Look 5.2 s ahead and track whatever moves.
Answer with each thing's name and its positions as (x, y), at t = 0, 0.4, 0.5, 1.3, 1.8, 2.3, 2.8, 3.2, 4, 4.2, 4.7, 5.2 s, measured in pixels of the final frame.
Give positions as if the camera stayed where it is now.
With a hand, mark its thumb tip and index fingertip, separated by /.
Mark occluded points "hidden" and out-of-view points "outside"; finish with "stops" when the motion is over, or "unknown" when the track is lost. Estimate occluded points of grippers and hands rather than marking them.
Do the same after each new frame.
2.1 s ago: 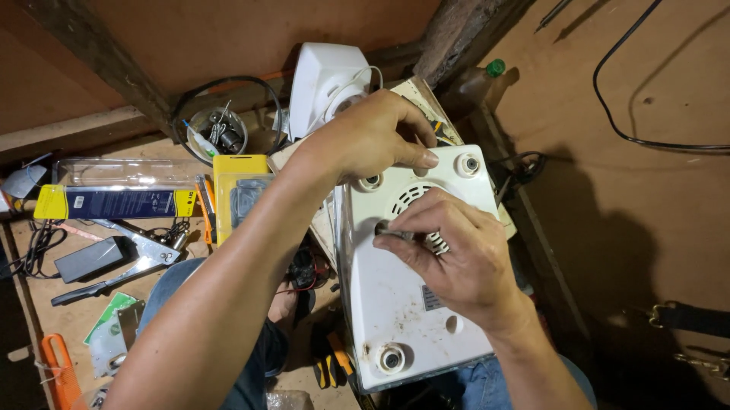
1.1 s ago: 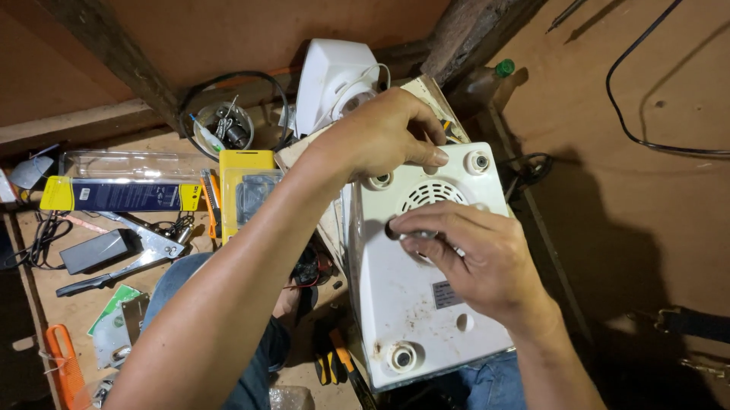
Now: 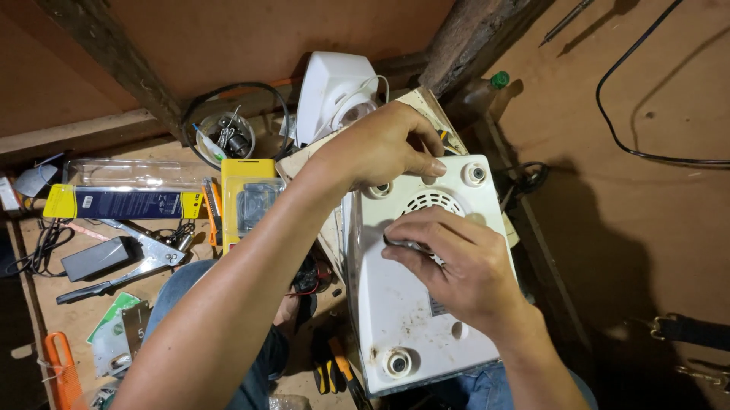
white plastic appliance base with round vent: (430, 270) (429, 270) (429, 269) (434, 279) (427, 289) (426, 290) (429, 291) (445, 260) (434, 260) (436, 261) stops
thin metal screwdriver shaft: (415, 246) (413, 241) (411, 239) (557, 223) (530, 223) (527, 225) (528, 225) (491, 165) (464, 189) stops
left hand: (444, 172)/(441, 162) (442, 169)/(439, 164) (441, 168)/(438, 166) (437, 192)/(438, 173) (439, 211)/(444, 186) (439, 204)/(445, 183) (444, 208)/(439, 193) (439, 172)/(440, 159) (241, 200)/(240, 204) (251, 203)/(250, 205) (248, 205)/(245, 211) (331, 145)/(329, 126)
right hand: (382, 251)/(389, 234) (389, 244)/(393, 232) (386, 244)/(393, 232) (609, 159)/(565, 168) (549, 160)/(511, 167) (543, 161)/(505, 168) (540, 165)/(504, 181) (496, 175)/(478, 170) (447, 180)/(450, 159) stops

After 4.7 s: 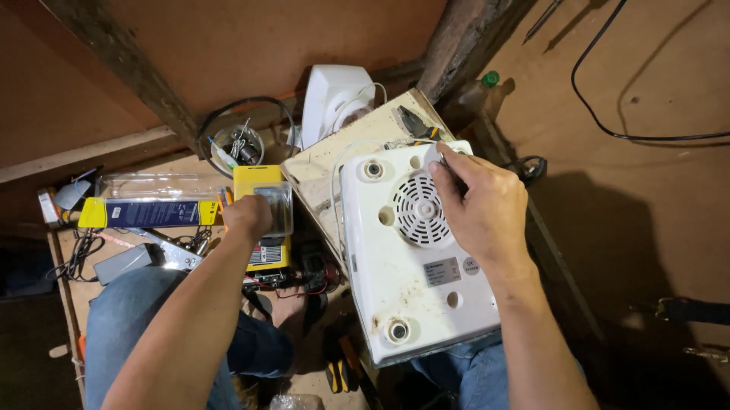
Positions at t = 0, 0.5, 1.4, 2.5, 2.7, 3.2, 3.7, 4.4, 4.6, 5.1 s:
white plastic appliance base with round vent: (430, 244) (429, 247) (433, 249) (415, 279) (421, 277) (415, 284) (421, 283) (421, 272) stops
thin metal screwdriver shaft: (453, 174) (453, 178) (456, 180) (506, 254) (529, 212) (523, 217) (460, 208) (443, 203) stops
left hand: (262, 210)/(259, 217) (329, 142)/(327, 126) (416, 171)/(425, 156) (399, 241)/(426, 180) (415, 238)/(432, 173) (410, 251)/(438, 182) (421, 249)/(441, 181) (419, 236)/(434, 173) stops
right hand: (435, 165)/(437, 152) (437, 167)/(436, 153) (439, 170)/(440, 158) (478, 204)/(455, 208) (568, 142)/(534, 146) (585, 218)/(565, 207) (467, 216)/(463, 198) (438, 207)/(430, 186) (436, 208)/(427, 187) (425, 203)/(434, 193)

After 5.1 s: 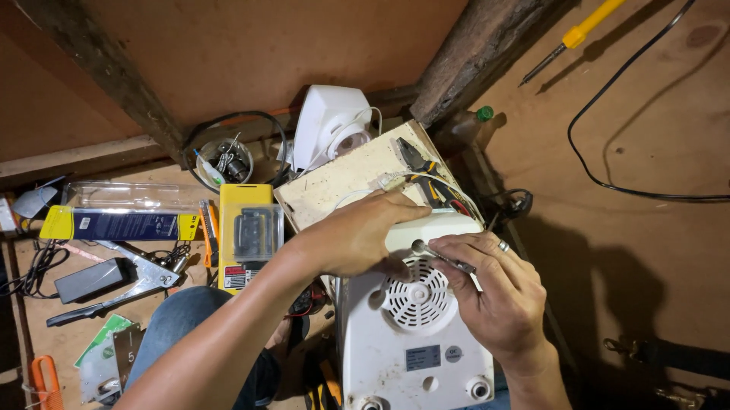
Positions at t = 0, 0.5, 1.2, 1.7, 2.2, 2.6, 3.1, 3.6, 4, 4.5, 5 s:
thin metal screwdriver shaft: (449, 260) (451, 265) (453, 271) (444, 254) (437, 243) (435, 245) (445, 242) (573, 294) (545, 298) (441, 281) (442, 247)
left hand: (420, 285)/(434, 211) (423, 287)/(435, 214) (418, 287)/(434, 214) (419, 273)/(443, 214) (425, 262)/(436, 209) (423, 268)/(435, 207) (403, 260)/(437, 210) (408, 288)/(435, 219) (407, 297)/(441, 226) (413, 291)/(438, 222) (428, 277)/(452, 209)
right hand: (432, 260)/(442, 251) (433, 263)/(433, 252) (435, 269)/(437, 260) (425, 246)/(421, 241) (413, 234)/(418, 231) (407, 232)/(411, 238) (423, 227)/(434, 237) (605, 292)/(573, 277) (564, 310)/(540, 281) (416, 273)/(426, 263) (414, 242)/(420, 223)

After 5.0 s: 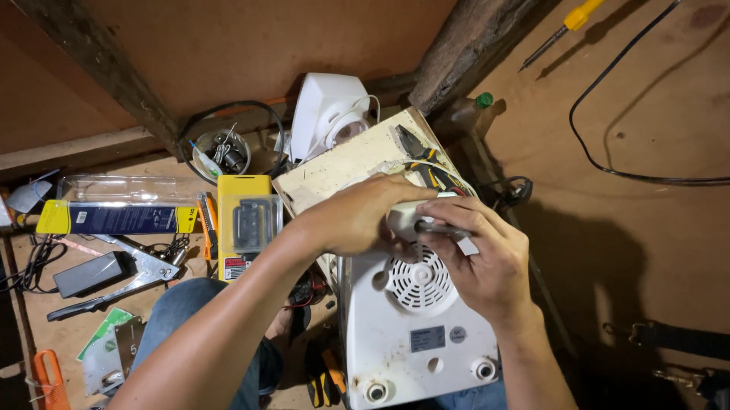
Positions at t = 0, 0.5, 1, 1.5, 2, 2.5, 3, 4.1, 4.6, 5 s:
white plastic appliance base with round vent: (422, 305) (418, 297) (420, 298) (426, 294) (426, 296) (420, 302) (424, 294) (433, 286) (435, 290) (429, 297)
thin metal screwdriver shaft: (445, 230) (449, 221) (457, 227) (450, 220) (445, 222) (438, 231) (439, 220) (453, 210) (458, 204) (549, 218)
left hand: (430, 262)/(454, 194) (427, 243)/(453, 190) (440, 242)/(461, 194) (431, 224)/(453, 185) (423, 225)/(448, 189) (424, 227)/(449, 194) (427, 219)/(450, 192) (432, 215)/(453, 177) (433, 219)/(463, 180) (431, 235)/(462, 191)
right hand: (416, 225)/(423, 207) (428, 215)/(437, 205) (430, 219)/(432, 213) (440, 218)/(434, 210) (425, 212)/(435, 211) (414, 224)/(421, 219) (424, 218)/(416, 210) (428, 204)/(434, 200) (430, 211)/(465, 225) (535, 222)/(529, 215)

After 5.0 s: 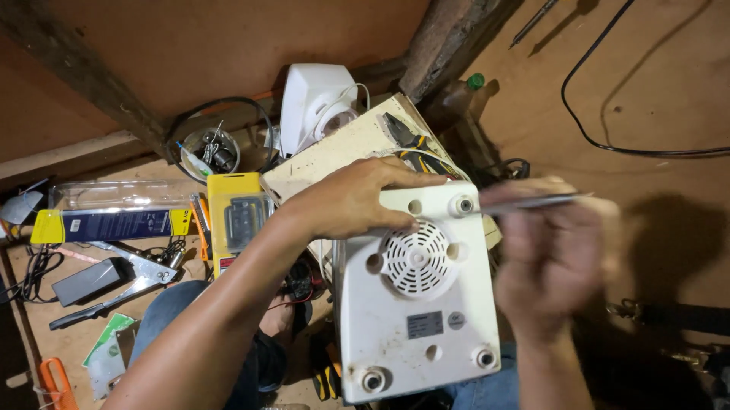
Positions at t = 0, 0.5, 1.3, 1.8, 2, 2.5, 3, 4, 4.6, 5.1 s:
white plastic appliance base with round vent: (417, 289) (420, 274) (430, 290) (425, 290) (425, 286) (412, 289) (413, 286) (425, 282) (420, 306) (423, 304)
thin metal screwdriver shaft: (533, 203) (488, 210) hidden hidden hidden (498, 235) (500, 234) (447, 272) (450, 313) (417, 298)
left hand: (416, 225)/(448, 178) (412, 208)/(415, 164) (361, 227)/(376, 228) (376, 230)/(379, 220) (372, 231)/(356, 217) (353, 230)/(328, 211) (372, 234)/(335, 204) (371, 229)/(343, 194) (374, 259)/(344, 206) (393, 248)/(353, 202)
right hand: (518, 207)/(513, 200) (469, 223)/(451, 221) (471, 240)/(440, 236) (455, 236)/(433, 220) (452, 235)/(433, 219) (461, 238)/(432, 250) (458, 236)/(428, 250) (467, 280)/(436, 247) (463, 323)/(447, 301) (413, 295)/(403, 290)

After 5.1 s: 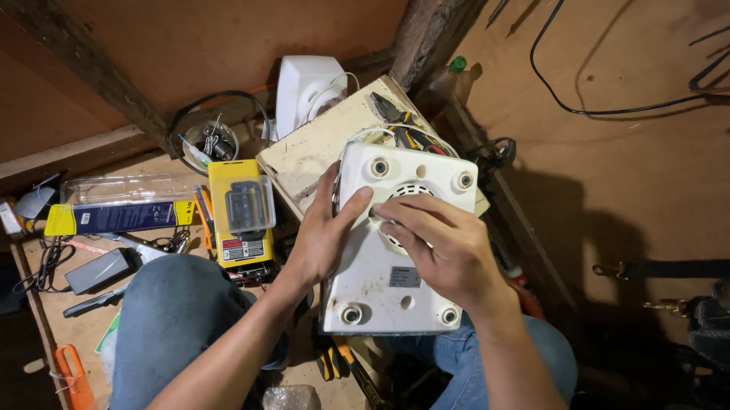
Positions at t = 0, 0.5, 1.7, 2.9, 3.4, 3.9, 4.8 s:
white plastic appliance base with round vent: (405, 246) (403, 234) stops
thin metal screwdriver shaft: (391, 220) (382, 204) (373, 198) (490, 189) (457, 191) (457, 192) (460, 199)
left hand: (372, 187)/(339, 162) (362, 171)/(332, 159) (359, 163)/(331, 158) (352, 168)/(329, 154) (360, 163)/(333, 159) (359, 164)/(332, 158) (356, 167)/(330, 161)
right hand: (388, 217)/(379, 214) (370, 199)/(373, 195) (371, 193)/(362, 191) (524, 176)/(516, 171) (477, 181)/(465, 178) (465, 179)/(467, 179) (473, 193)/(453, 181)

